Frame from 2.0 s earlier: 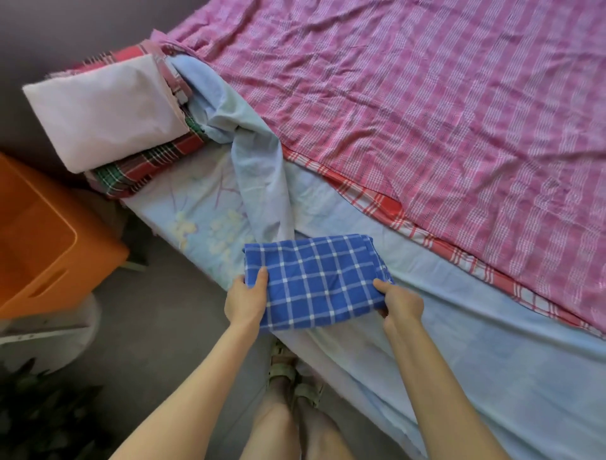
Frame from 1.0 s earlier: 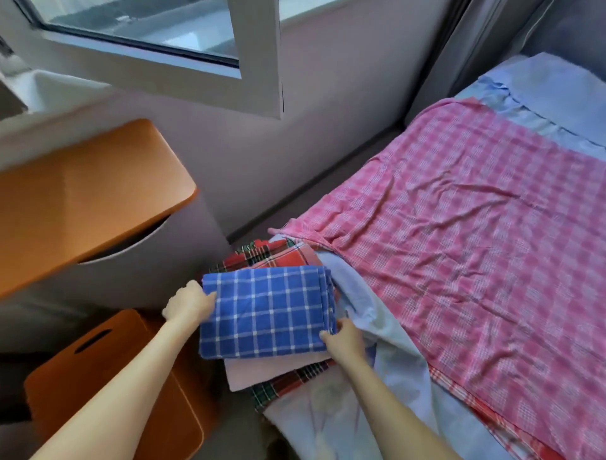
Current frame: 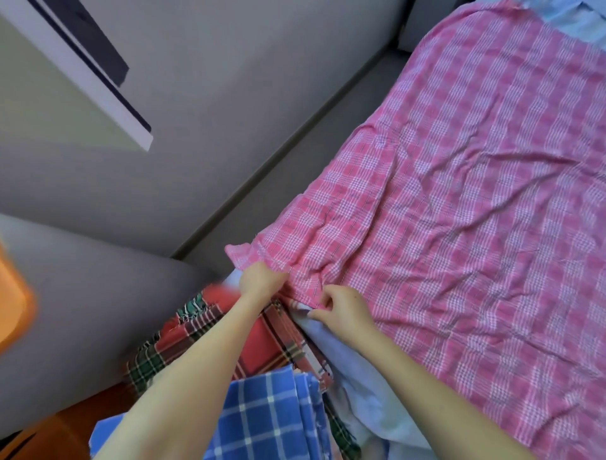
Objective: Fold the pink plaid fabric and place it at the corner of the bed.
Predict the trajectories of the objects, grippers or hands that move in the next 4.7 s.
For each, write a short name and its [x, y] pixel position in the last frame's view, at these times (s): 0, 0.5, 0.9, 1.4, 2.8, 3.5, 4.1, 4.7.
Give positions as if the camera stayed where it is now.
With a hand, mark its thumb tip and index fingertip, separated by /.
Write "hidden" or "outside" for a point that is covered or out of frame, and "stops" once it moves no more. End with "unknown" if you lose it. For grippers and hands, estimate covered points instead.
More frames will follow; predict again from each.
pink plaid fabric: [483, 228] [579, 252] outside hidden hidden outside outside outside
left hand: [284, 272]/[276, 281] [258, 255]/[248, 254] [504, 15]/[486, 26] unknown
right hand: [306, 308]/[324, 309] [338, 329]/[360, 338] outside unknown

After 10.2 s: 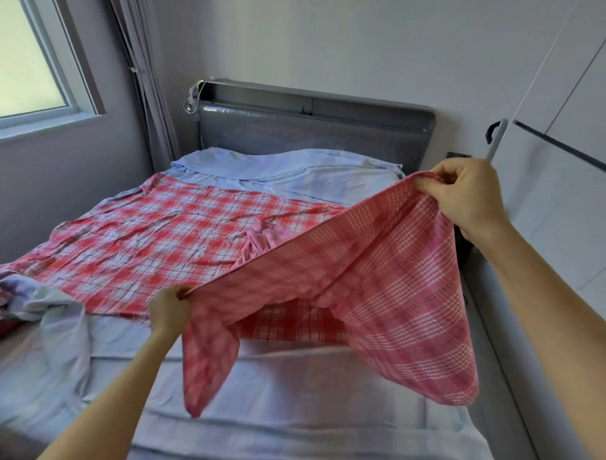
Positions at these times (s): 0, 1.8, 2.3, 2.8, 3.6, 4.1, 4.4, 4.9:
pink plaid fabric: [341, 280] [217, 96] [197, 185] [178, 269] [171, 314] [239, 329] [245, 373] [240, 367]
right hand: [409, 177]/[418, 186] outside unknown

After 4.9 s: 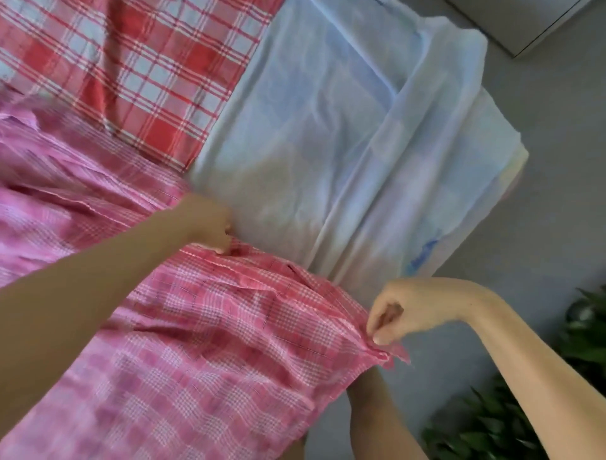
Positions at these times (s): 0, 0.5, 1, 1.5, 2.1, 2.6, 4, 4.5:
pink plaid fabric: [166, 313] [166, 312] [214, 290] [211, 291] [198, 286] [227, 280] outside outside
left hand: [225, 246]/[226, 235] [225, 220]/[236, 202] [279, 156]/[276, 157] [236, 224]/[250, 218] [162, 170]/[173, 164] [245, 151]/[238, 147] outside outside
right hand: [373, 344]/[364, 340] [247, 248]/[239, 222] [410, 263]/[430, 272] [402, 278]/[412, 279] [409, 313]/[418, 323] [444, 289]/[442, 287] [31, 127]/[34, 132] outside

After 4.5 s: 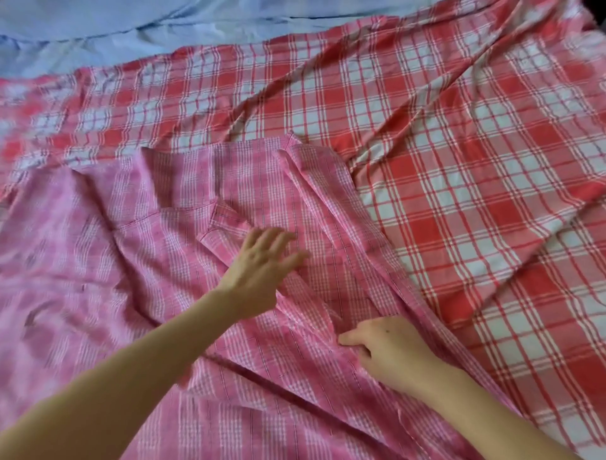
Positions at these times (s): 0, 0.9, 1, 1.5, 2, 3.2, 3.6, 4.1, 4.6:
pink plaid fabric: [208, 304] [235, 248] [234, 248] [301, 190] [407, 64] hidden hidden outside outside
left hand: [267, 279]/[301, 257] [275, 147]/[275, 141] [285, 156]/[285, 153] outside outside unknown
right hand: [351, 336]/[326, 326] [341, 175]/[355, 185] [328, 177]/[345, 181] [410, 16]/[428, 43] outside unknown

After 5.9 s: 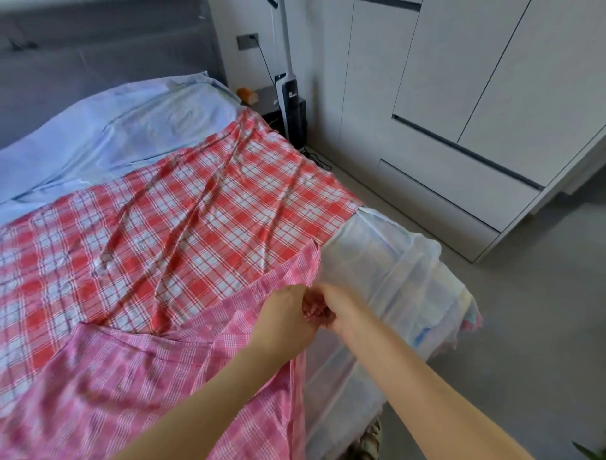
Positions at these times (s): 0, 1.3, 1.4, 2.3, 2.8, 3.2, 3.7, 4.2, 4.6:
pink plaid fabric: [180, 375] [177, 397] [182, 405] [166, 415] [94, 259] outside outside outside outside
left hand: [320, 309]/[312, 300] [262, 276]/[258, 275] [279, 279]/[274, 278] [224, 249]/[220, 236] unknown
right hand: [306, 295]/[305, 295] [320, 282]/[322, 289] [305, 287]/[306, 293] [247, 275]/[271, 283] [277, 216]/[301, 217] outside unknown

